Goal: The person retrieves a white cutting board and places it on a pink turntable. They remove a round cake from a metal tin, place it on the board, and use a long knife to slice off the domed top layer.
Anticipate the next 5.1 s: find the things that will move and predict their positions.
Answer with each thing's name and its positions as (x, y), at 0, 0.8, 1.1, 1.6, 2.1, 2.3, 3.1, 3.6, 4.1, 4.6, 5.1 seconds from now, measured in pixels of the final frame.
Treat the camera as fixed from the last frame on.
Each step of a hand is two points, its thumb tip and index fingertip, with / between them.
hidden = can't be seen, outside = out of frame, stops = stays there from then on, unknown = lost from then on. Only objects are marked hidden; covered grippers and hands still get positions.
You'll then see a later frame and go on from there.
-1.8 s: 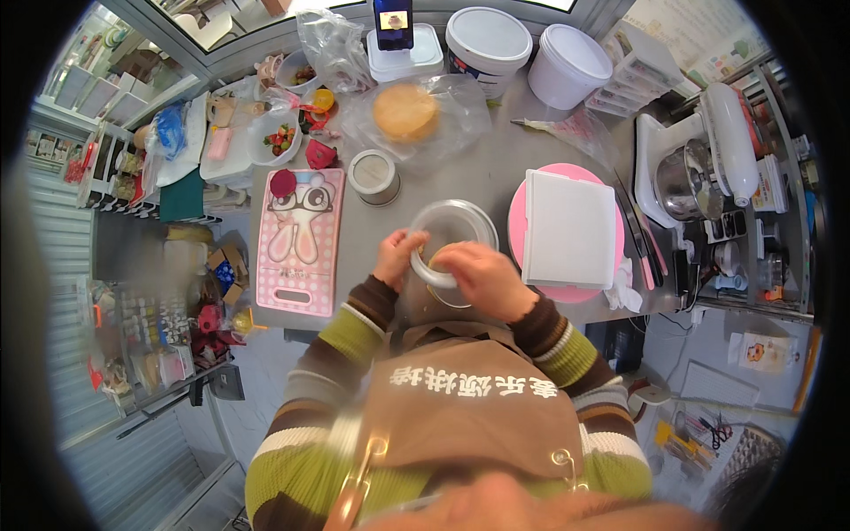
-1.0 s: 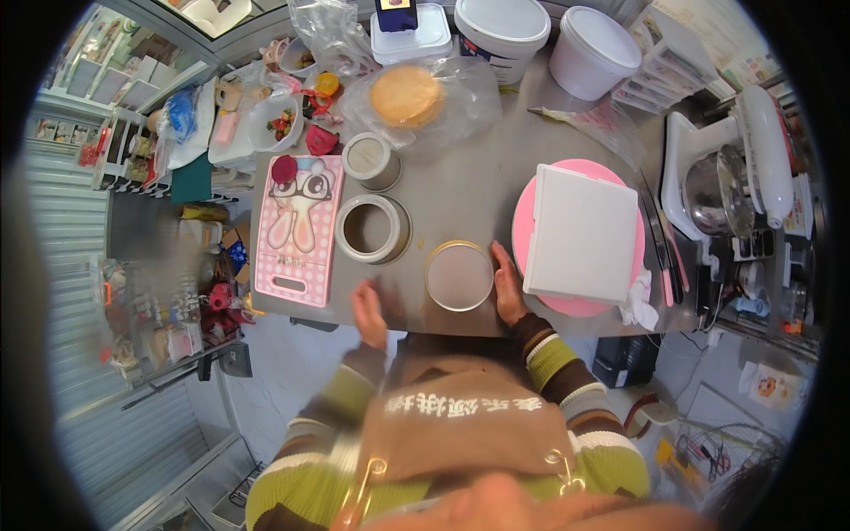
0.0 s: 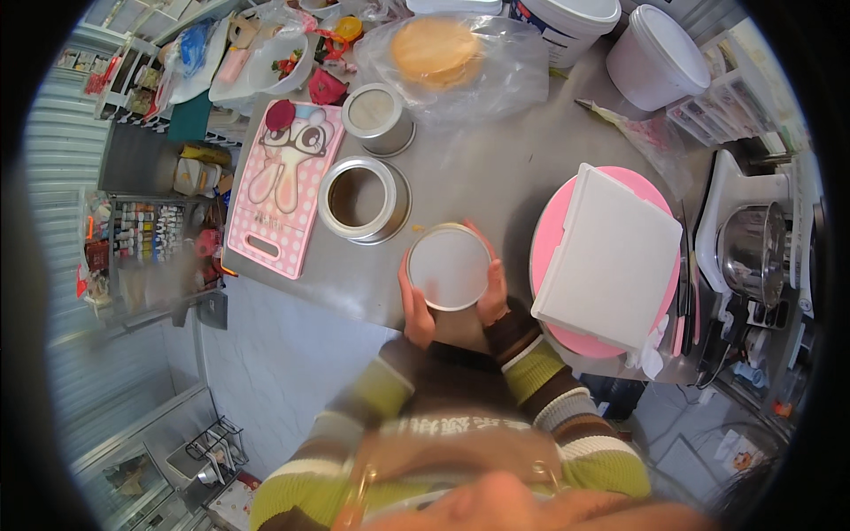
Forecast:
round metal tin base: (449, 268) (450, 268) (449, 269) (446, 270) (435, 274) (450, 265) (350, 186) stops
small round sponge cake: (450, 262) (450, 262) (447, 263) (441, 264) (436, 265) (450, 258) (442, 263) (442, 253) (391, 250) stops
left hand: (401, 282)/(409, 241) (396, 267)/(408, 236) (397, 267)/(407, 236) (401, 265)/(410, 236) (390, 261)/(402, 229) (402, 253)/(414, 224) (358, 262)/(361, 257) (423, 212)/(450, 223) (395, 261)/(428, 224) (412, 292)/(432, 234) (390, 239)/(424, 232)
right hand: (493, 271)/(470, 248) (525, 263)/(485, 236) (521, 254)/(476, 232) (511, 247)/(463, 237) (505, 252)/(467, 235) (489, 256)/(478, 242) (471, 231)/(480, 212) (489, 257)/(471, 247) (397, 274)/(429, 235) (379, 286)/(417, 240) (397, 266)/(413, 236)

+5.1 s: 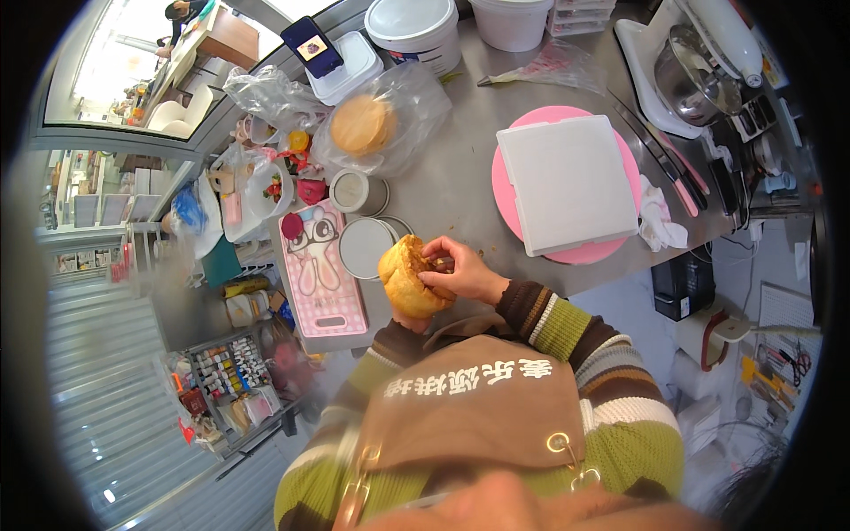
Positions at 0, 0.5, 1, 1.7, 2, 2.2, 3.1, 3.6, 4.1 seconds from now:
left hand: (409, 265)/(430, 248) (407, 264)/(425, 248) (408, 266)/(427, 250) (402, 270)/(420, 252) (361, 258)/(401, 244) (369, 255)/(410, 247) (374, 260)/(421, 244) (378, 260)/(426, 248) (384, 259)/(427, 247)
right hand: (420, 279)/(422, 254) (419, 280)/(421, 259) (418, 278)/(419, 263) (420, 288)/(415, 275) (421, 297)/(415, 283) (421, 303)/(417, 288) (421, 276)/(425, 248) (426, 266)/(433, 250) (428, 269)/(429, 255)

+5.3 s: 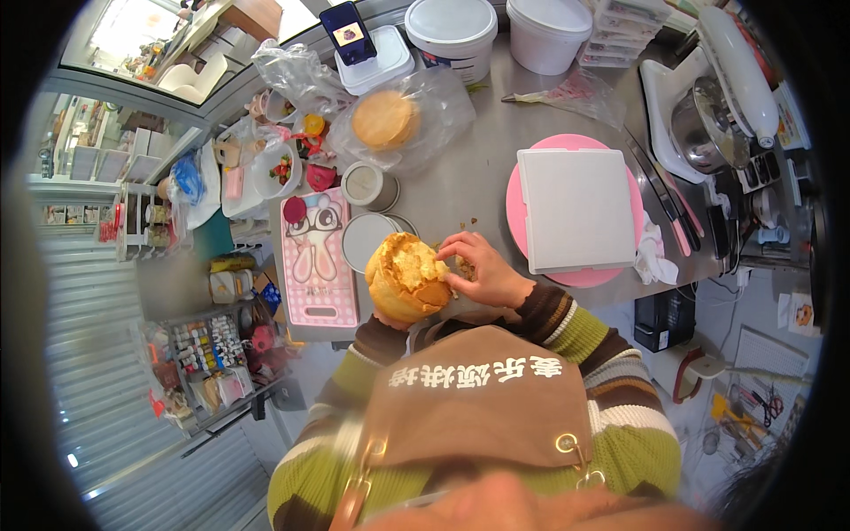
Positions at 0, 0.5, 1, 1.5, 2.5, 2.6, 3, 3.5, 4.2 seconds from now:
left hand: (385, 262)/(412, 246) (388, 266)/(412, 247) (392, 272)/(416, 250) (405, 269)/(428, 250) (392, 269)/(412, 245) (400, 274)/(412, 246) (374, 258)/(405, 239) (388, 253)/(421, 231) (382, 247)/(422, 233)
right hand: (446, 283)/(438, 263) (455, 299)/(451, 287) (446, 319)/(436, 292) (437, 323)/(435, 295) (436, 306)/(437, 290) (444, 312)/(438, 293) (450, 298)/(445, 284) (403, 256)/(411, 236) (411, 258)/(411, 244)

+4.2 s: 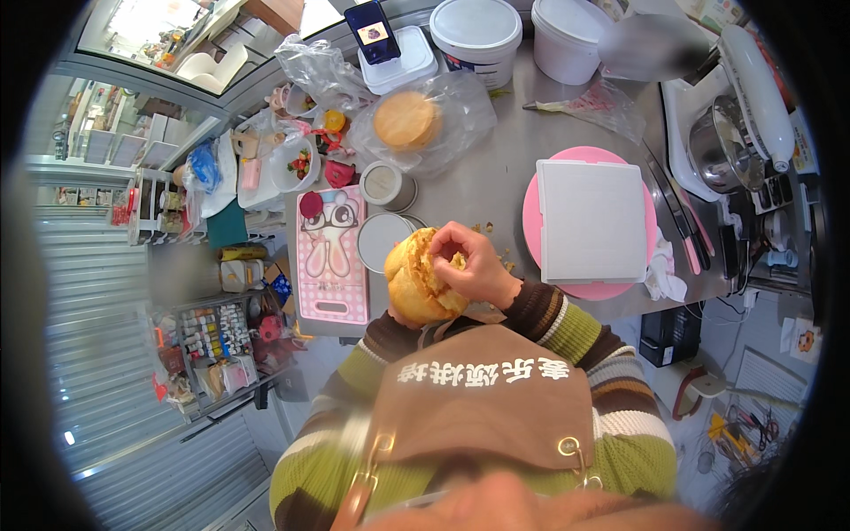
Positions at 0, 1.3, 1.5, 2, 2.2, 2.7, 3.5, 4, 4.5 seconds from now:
small round sponge cake: (424, 277) (423, 272) (422, 272) (428, 276) (432, 282) (415, 274) (439, 259) (455, 257) (565, 223)
left hand: (398, 248)/(438, 236) (397, 248)/(436, 243) (395, 246)/(432, 241) (401, 257)/(429, 240) (404, 256)/(432, 241) (386, 254)/(416, 241) (396, 237)/(430, 232) (401, 237)/(439, 232) (526, 202)/(541, 189)
right hand: (426, 262)/(428, 248) (426, 295)/(433, 281) (425, 297)/(432, 280) (447, 261)/(452, 253) (442, 239)/(440, 227) (458, 269)/(459, 261) (458, 253)/(454, 233) (493, 238)/(481, 227) (601, 213)/(591, 202)

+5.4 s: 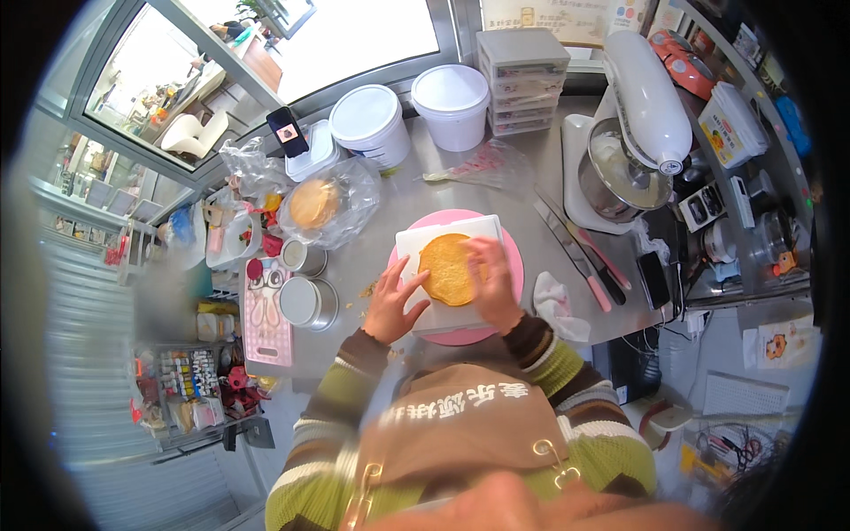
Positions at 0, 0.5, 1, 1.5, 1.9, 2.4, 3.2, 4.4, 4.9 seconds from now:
long black-handled knife: (584, 252) (584, 252) (584, 252) (571, 254) (560, 253) (557, 259) (554, 280) (558, 265) (552, 241)
left hand: (420, 299)/(417, 270) (331, 317)/(332, 279) (377, 299)/(392, 262) (453, 287)/(450, 245) (449, 288)/(443, 248) (453, 288)/(458, 249) (441, 299)/(423, 267) (461, 290)/(448, 250) (468, 287)/(469, 244)
right hand: (464, 262)/(458, 251) (329, 302)/(332, 279) (437, 265)/(436, 239) (597, 291)/(599, 282) (582, 285)/(592, 282) (580, 298)/(582, 284) (607, 129)/(602, 125) (566, 311)/(565, 293) (586, 294)/(591, 276)

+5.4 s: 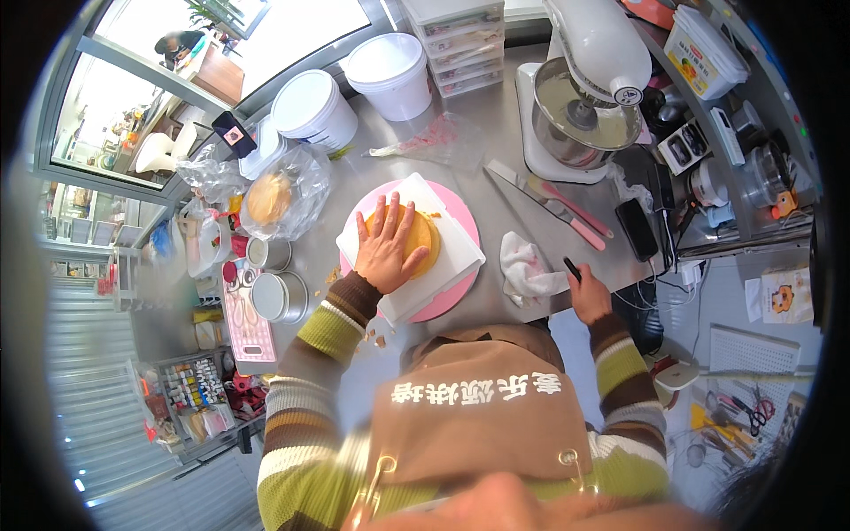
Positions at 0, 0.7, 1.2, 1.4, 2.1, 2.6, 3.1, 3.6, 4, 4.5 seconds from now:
long black-handled knife: (535, 227) (459, 253) (439, 238) (447, 250) (483, 294) (483, 288) (488, 300) (483, 301) stops
right hand: (573, 277)/(578, 271) (511, 318)/(502, 293) (482, 288)/(472, 267) (494, 308)/(486, 284) (540, 357)/(531, 332) (547, 354)/(538, 328) (548, 359)/(537, 336) (541, 356)/(530, 332) (546, 363)/(536, 338) (539, 362)/(528, 338)

